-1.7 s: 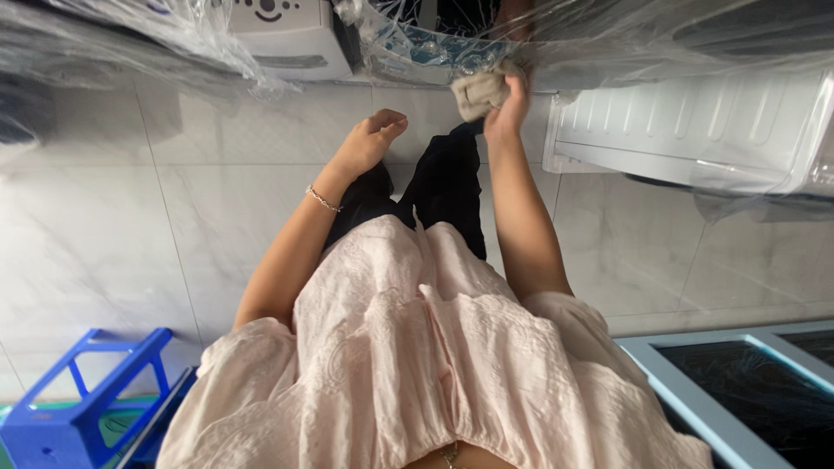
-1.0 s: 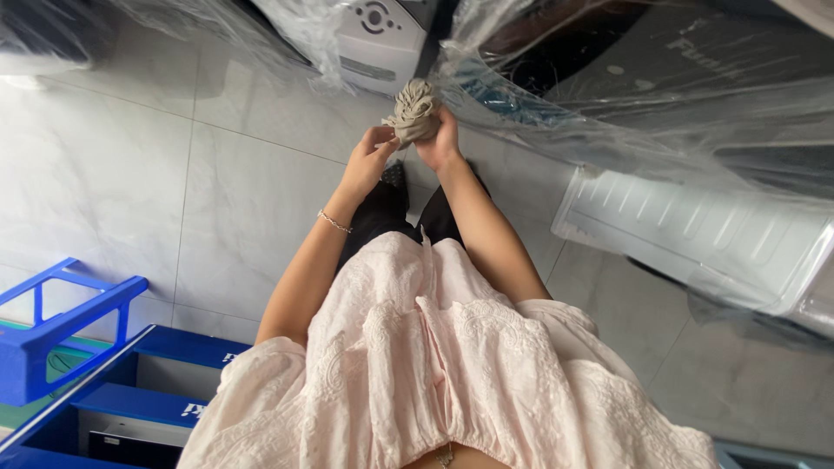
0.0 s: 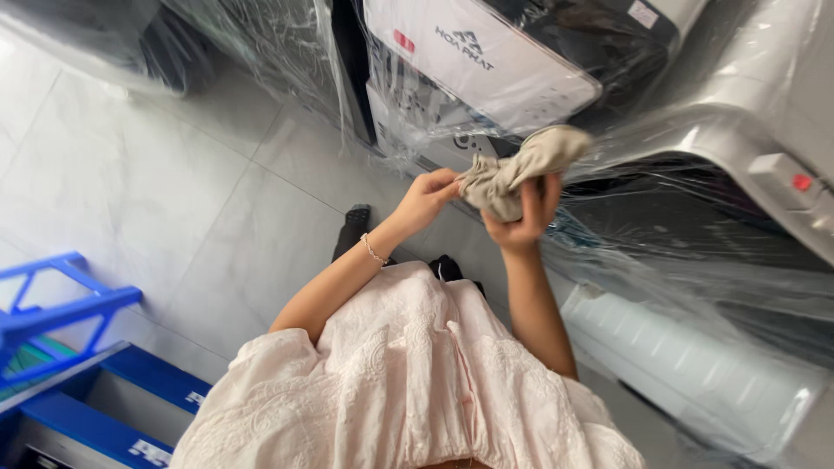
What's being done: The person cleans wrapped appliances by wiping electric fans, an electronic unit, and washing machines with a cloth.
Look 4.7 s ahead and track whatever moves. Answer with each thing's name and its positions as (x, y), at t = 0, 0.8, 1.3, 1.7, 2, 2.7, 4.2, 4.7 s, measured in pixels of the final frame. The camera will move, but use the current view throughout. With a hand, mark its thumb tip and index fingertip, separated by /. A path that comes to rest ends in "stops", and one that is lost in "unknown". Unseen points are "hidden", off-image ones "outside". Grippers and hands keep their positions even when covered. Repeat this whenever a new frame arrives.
beige cleaning cloth: (515, 172) (510, 86) (438, 110) (415, 29) (404, 101) (384, 59) (518, 139) (435, 169)
clear plastic appliance cover: (450, 91) (450, 91) (450, 91) (450, 91) (450, 91) (450, 91) (450, 91) (395, 75)
left hand: (461, 187)/(471, 187) (396, 156)/(411, 140) (352, 95)/(364, 90) (344, 102)/(354, 100) (334, 108)/(342, 108) (335, 115)/(344, 114) (427, 130)/(436, 120) (378, 114)/(379, 93)
right hand: (485, 198)/(525, 167) (465, 96)/(512, 87) (419, 123)/(430, 110) (374, 45)/(385, 19) (390, 120)/(394, 101) (367, 86)/(371, 56) (521, 130)/(559, 120) (431, 171)/(454, 153)

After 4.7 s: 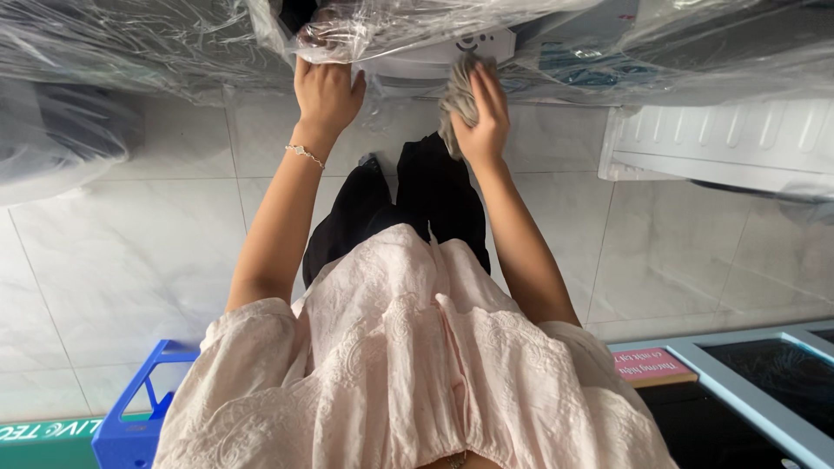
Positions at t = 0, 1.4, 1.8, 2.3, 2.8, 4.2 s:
beige cleaning cloth: (459, 98) (366, 67) (503, 70) (480, 44) (471, 32) (549, 110)
clear plastic appliance cover: (391, 26) outside (415, 8) (412, 10) (409, 18) (456, 2)
left hand: (362, 72)/(350, 46) (297, 34)/(324, 27) (299, 29)/(314, 20) (289, 22)/(315, 6) (287, 2)/outside (347, 41)/(352, 20)
right hand: (454, 101)/(474, 68) (362, 60)/(359, 46) (502, 74)/(511, 52) (471, 48)/(483, 18) (504, 27)/(502, 15) (571, 113)/(570, 93)

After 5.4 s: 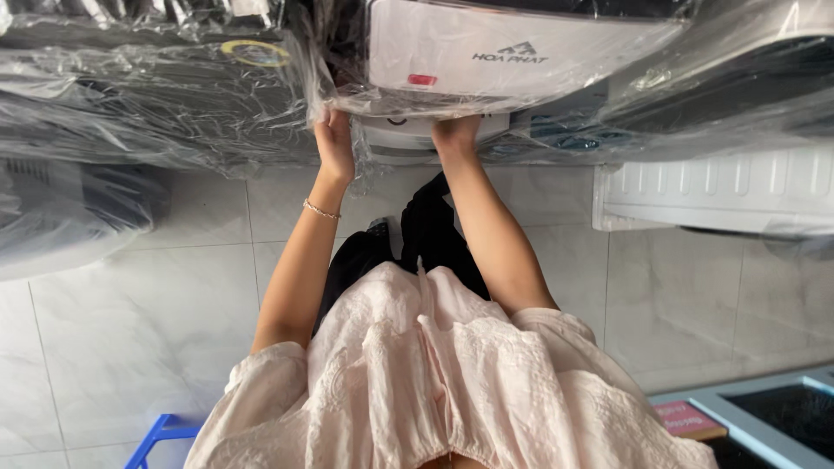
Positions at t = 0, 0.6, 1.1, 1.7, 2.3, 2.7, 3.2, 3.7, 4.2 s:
beige cleaning cloth: hidden (368, 134) (475, 125) (439, 169) (333, 253) (143, 322) outside outside outside
clear plastic appliance cover: (437, 94) (437, 95) (436, 107) (440, 113) (440, 113) (440, 113) hidden hidden hidden
left hand: (322, 111)/(346, 92) (328, 129)/(337, 106) (390, 176)/(385, 151) (414, 263)/(403, 231) (294, 338)/(286, 323) (168, 387)/(161, 371) outside outside outside
right hand: (464, 94)/(449, 82) (375, 137)/(372, 107) (471, 159)/(469, 127) (438, 151)/(424, 139) (333, 228)/(318, 236) (142, 297)/(126, 301) outside outside outside

